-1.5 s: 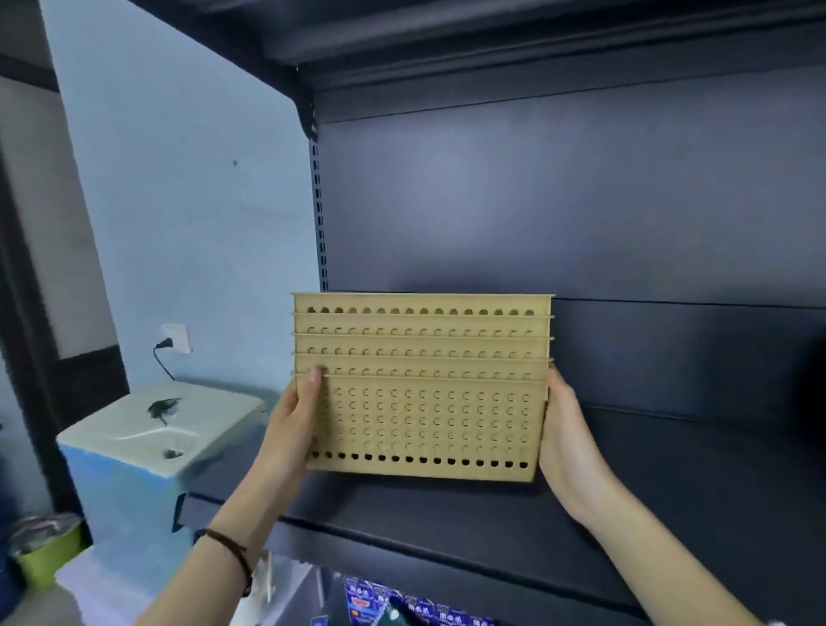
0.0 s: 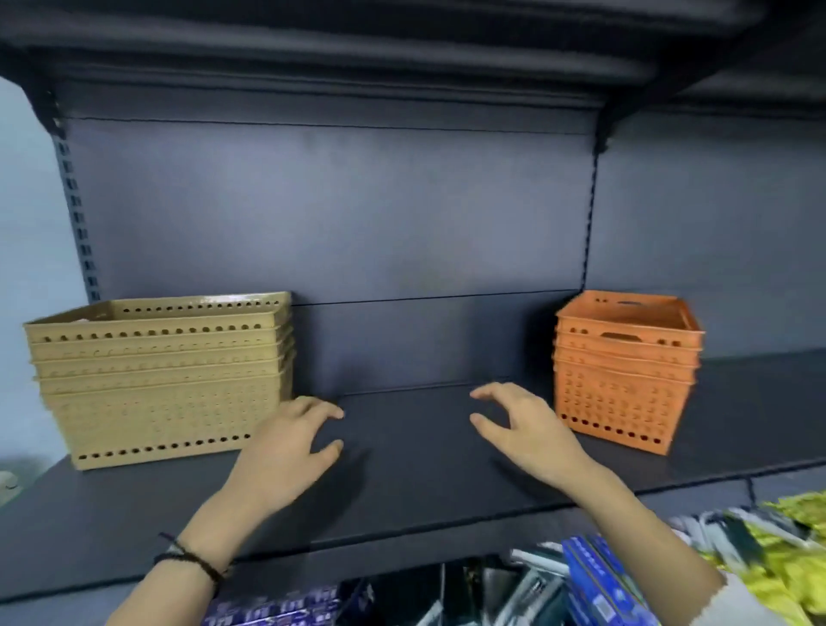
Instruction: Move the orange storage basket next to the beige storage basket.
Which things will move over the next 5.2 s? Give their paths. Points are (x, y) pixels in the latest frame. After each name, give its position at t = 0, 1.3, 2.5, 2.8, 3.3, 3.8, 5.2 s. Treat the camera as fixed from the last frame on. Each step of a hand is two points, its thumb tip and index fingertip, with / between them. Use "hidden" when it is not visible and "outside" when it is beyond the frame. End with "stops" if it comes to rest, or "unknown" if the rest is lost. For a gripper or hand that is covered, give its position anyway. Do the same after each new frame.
stack of orange storage baskets: (626, 369) (721, 354) (759, 339) (690, 367) (535, 406) (433, 380) (393, 366)
left hand: (340, 443)/(341, 417) (715, 369)/(633, 306) (789, 352)/(715, 324) (706, 383)/(643, 347) (503, 435)/(432, 382) (373, 384)/(329, 348) (238, 441)/(256, 424)
right hand: (471, 415)/(467, 396) (789, 331)/(787, 312) (811, 316)/(765, 296) (750, 335)/(706, 310) (620, 367)/(591, 335) (515, 355)/(498, 330) (460, 358)/(486, 352)

